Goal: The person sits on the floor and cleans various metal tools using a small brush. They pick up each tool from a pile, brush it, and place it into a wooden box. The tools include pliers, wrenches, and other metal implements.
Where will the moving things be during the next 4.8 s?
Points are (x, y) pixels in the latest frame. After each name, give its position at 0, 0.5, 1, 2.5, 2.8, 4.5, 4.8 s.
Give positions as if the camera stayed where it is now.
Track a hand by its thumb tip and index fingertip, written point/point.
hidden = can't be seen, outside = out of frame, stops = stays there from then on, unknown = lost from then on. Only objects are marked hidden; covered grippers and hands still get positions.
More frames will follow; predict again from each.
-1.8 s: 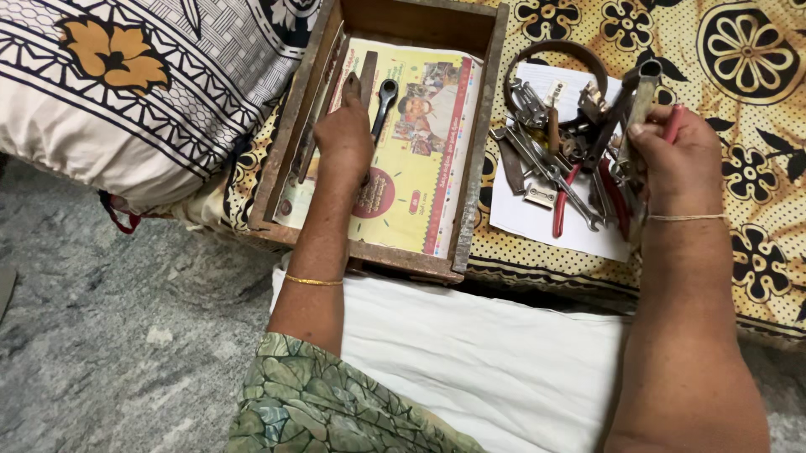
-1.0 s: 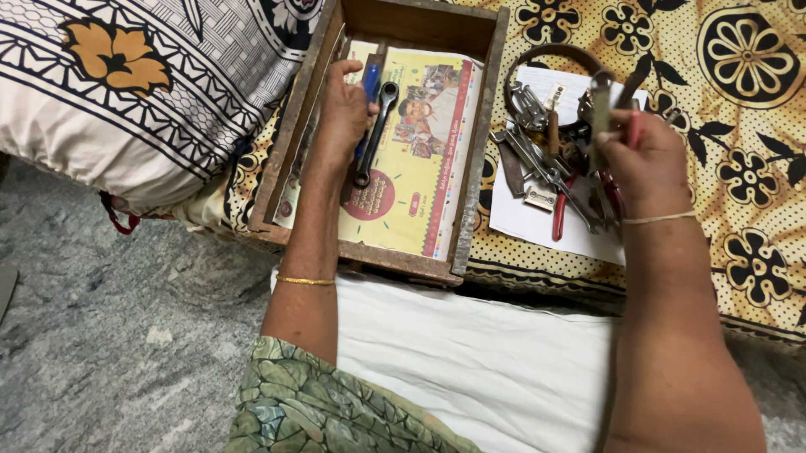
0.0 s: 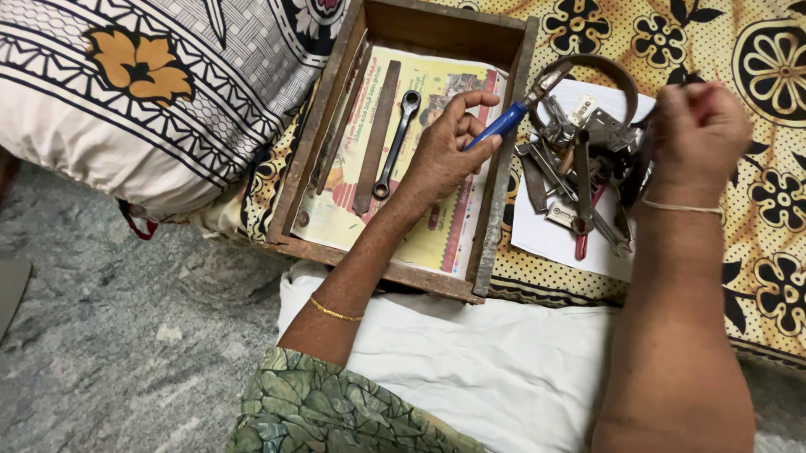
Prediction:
small red-handled paintbrush: (677, 137) (664, 129) hidden (658, 149) (660, 130) (738, 175) (712, 169)
blue-handled pliers: (514, 116) (544, 111) (606, 105) (629, 117) (593, 123) (582, 110) (582, 110)
black ring wrench: (397, 145) (397, 145) hidden (403, 134) (405, 131) (412, 106) (388, 96)
wide flat rusty file: (378, 137) (378, 137) (378, 137) (395, 118) (400, 108) (432, 114) (423, 115)
thin rusty file: (343, 120) (343, 120) (343, 120) (385, 105) (387, 103) hidden hidden
left hand: (496, 144)/(494, 98) (527, 137)/(527, 99) (441, 114)/(434, 91) (408, 153)/(373, 119) (410, 163)/(372, 121) (413, 134)/(387, 131) (399, 125)/(381, 123)
right hand: (665, 91)/(676, 113) (628, 117)/(621, 115) (605, 117)/(602, 121) (634, 114)/(640, 114) (630, 116)/(626, 108) (710, 174)/(705, 170) (675, 172)/(669, 164)

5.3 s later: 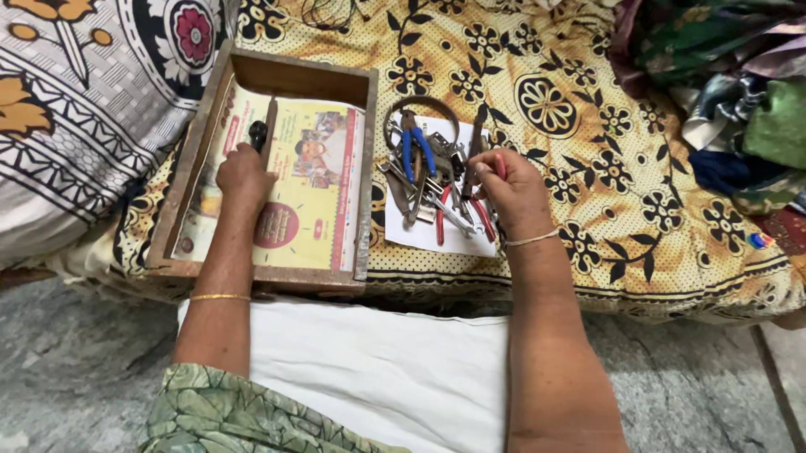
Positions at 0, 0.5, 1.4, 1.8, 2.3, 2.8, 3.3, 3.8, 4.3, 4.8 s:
small red-handled paintbrush: (499, 172) (500, 170) (430, 190) (471, 167) (424, 195) (423, 210) (431, 200) (472, 171) (470, 173) (477, 162)
black ring wrench: (256, 145) (263, 149) (395, 167) (387, 162) (379, 164) (381, 181) (394, 197) (408, 213) stops
wide flat rusty file: (266, 148) (274, 161) (408, 190) (400, 196) (397, 186) (403, 176) (410, 170) (387, 172) (390, 172) (396, 174)
thin rusty file: hidden hidden (436, 166) (454, 163) (433, 146) (433, 146) (433, 146) (445, 162) (450, 162) (448, 173)
left hand: (272, 178)/(243, 157) (284, 155)/(284, 152) (408, 193)/(411, 170) (393, 181)/(401, 172) (390, 177)/(392, 164) (389, 178)/(390, 157) (403, 177)/(421, 177) (388, 177)/(397, 164) (394, 182)/(400, 167) (368, 162)/(409, 174)
right hand: (476, 167)/(473, 165) (479, 167)/(474, 161) (401, 176)/(397, 165) (441, 157)/(448, 134) (403, 194)/(402, 199) (409, 196)/(412, 196) (416, 186)/(416, 186) (451, 170)/(456, 166) (454, 178)/(460, 173) (461, 152)/(453, 144)

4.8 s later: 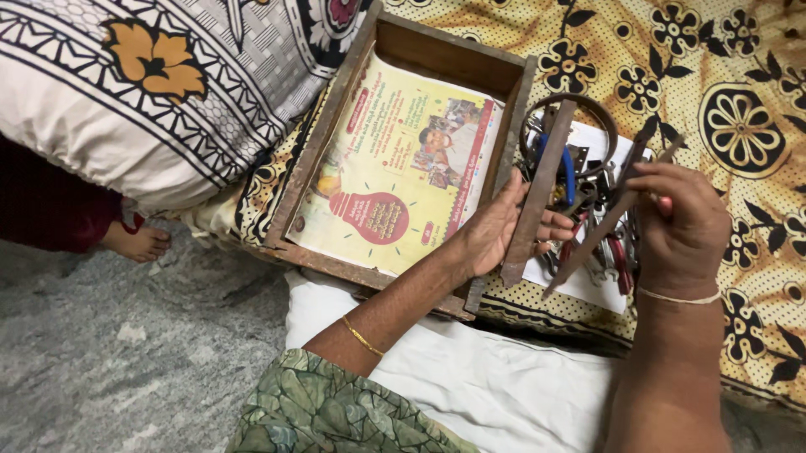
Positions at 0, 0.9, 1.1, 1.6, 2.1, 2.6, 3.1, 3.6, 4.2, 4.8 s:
small red-handled paintbrush: (662, 211) (635, 194) (630, 191) (618, 230) (665, 236) (660, 241) (655, 246) (736, 232) (799, 223) (694, 175)
wide flat rusty file: (538, 193) (573, 196) (600, 188) (612, 210) (679, 216) (640, 214) (590, 193) (605, 213) (628, 232) (356, 136)
thin rusty file: (615, 214) (579, 184) (602, 177) (614, 202) (671, 202) (639, 192) (578, 175) (599, 196) (617, 218) (356, 115)
left hand: (510, 174)/(551, 194) (557, 235)/(572, 206) (559, 221)/(565, 216) (534, 196)/(541, 192) (569, 251)/(570, 207) (575, 246)/(580, 244) (558, 241)/(557, 227) (559, 254)/(560, 226) (561, 272)/(570, 238) (356, 147)/(349, 133)
right hand: (641, 192)/(635, 183) (575, 178)/(562, 181) (603, 175)/(590, 188) (588, 206)/(600, 208) (630, 210)/(629, 208) (643, 197)/(620, 203) (689, 242)/(675, 241) (694, 215)/(698, 215) outside/(799, 207) (726, 179)/(710, 187)

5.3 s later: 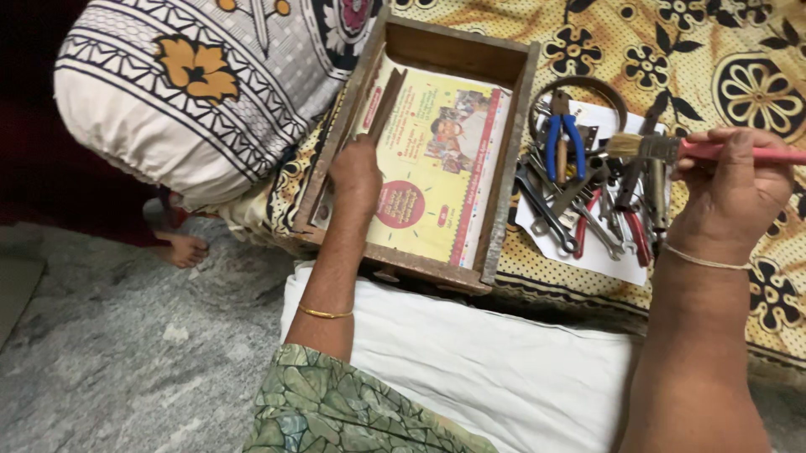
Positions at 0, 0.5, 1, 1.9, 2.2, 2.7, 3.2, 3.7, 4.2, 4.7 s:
small red-handled paintbrush: (708, 151) (729, 183) (620, 167) (667, 181) (678, 174) (702, 157) (633, 165) (698, 152) (668, 156) (720, 154)
thin rusty file: (378, 130) (395, 142) stops
flat-handled double socket spanner: (570, 193) (570, 193) (570, 193) (606, 186) (578, 172) (548, 169) (548, 168) (551, 172) (534, 158) (406, 142)
left hand: (366, 154)/(366, 147) (478, 157)/(489, 141) (536, 173)/(547, 163) (582, 226)/(575, 164) (563, 201)/(568, 174) (541, 175)/(565, 180) (543, 185)/(558, 175) (546, 193)/(544, 161) (532, 178)/(525, 150) (405, 161)/(417, 134)
right hand: (739, 146)/(720, 152) (768, 148)/(724, 167) (603, 189)/(611, 175) (623, 178)/(642, 158) (612, 167)/(628, 141) (708, 165)/(679, 143) (609, 166)/(610, 163) (691, 142)/(684, 147) (661, 141)/(656, 149) (743, 139)/(725, 146)

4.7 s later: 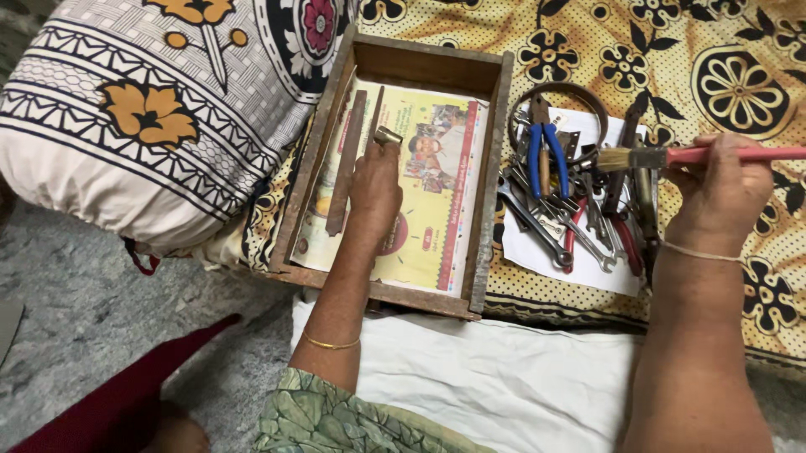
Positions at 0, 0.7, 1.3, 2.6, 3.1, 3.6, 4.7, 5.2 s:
small red-handled paintbrush: (703, 156) outside outside (706, 158) (648, 143) (667, 167) (638, 168) (658, 178)
flat-handled double socket spanner: (382, 161) (390, 164) (408, 176) stops
long dark socket-ended bar: (621, 157) (621, 157) (621, 157) (621, 157) (645, 144) (634, 140) (587, 187) (633, 180)
left hand: (383, 178)/(394, 150) (436, 163)/(434, 146) (495, 165)/(502, 158) (513, 195)/(528, 182) (510, 197)/(528, 185) (531, 195)/(533, 174) (554, 233)/(554, 191) (545, 212)/(541, 181)
right hand: (725, 141)/(708, 148) outside outside (684, 162)/(684, 154) (624, 166)/(651, 143) (621, 165)/(628, 123) (617, 143)/(599, 148) (624, 165)/(614, 159)

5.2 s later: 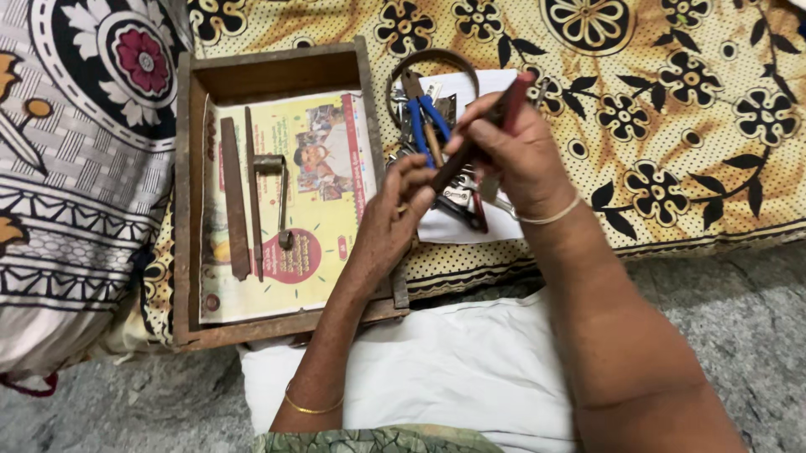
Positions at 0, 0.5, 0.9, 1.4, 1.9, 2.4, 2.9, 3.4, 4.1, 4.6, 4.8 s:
small red-handled paintbrush: (506, 130) (475, 174) (495, 161) (528, 141) (492, 173) (493, 153) (510, 143) (473, 171) (471, 154) (469, 157) (461, 159)
long dark socket-ended bar: (472, 145) (450, 179) (425, 189) (415, 190) (412, 182) (409, 187) (409, 187) (400, 190) (422, 203) (419, 204) (398, 213)
left hand: (428, 191)/(419, 160) (414, 183)/(409, 156) (442, 212)/(431, 178) (431, 208)/(424, 183) (423, 201)/(419, 156) (423, 199)/(415, 167) (422, 200)/(418, 162) (426, 201)/(400, 154) (415, 202)/(409, 171) stops
right hand: (472, 127)/(464, 123) (444, 190)/(439, 175) (429, 197)/(415, 172) (515, 130)/(507, 147) (478, 170)/(479, 176) (495, 143)/(489, 149) (501, 136)/(494, 143) (459, 177)/(458, 182) (467, 149)/(460, 155) (456, 151)/(449, 165) (445, 170)/(441, 166)

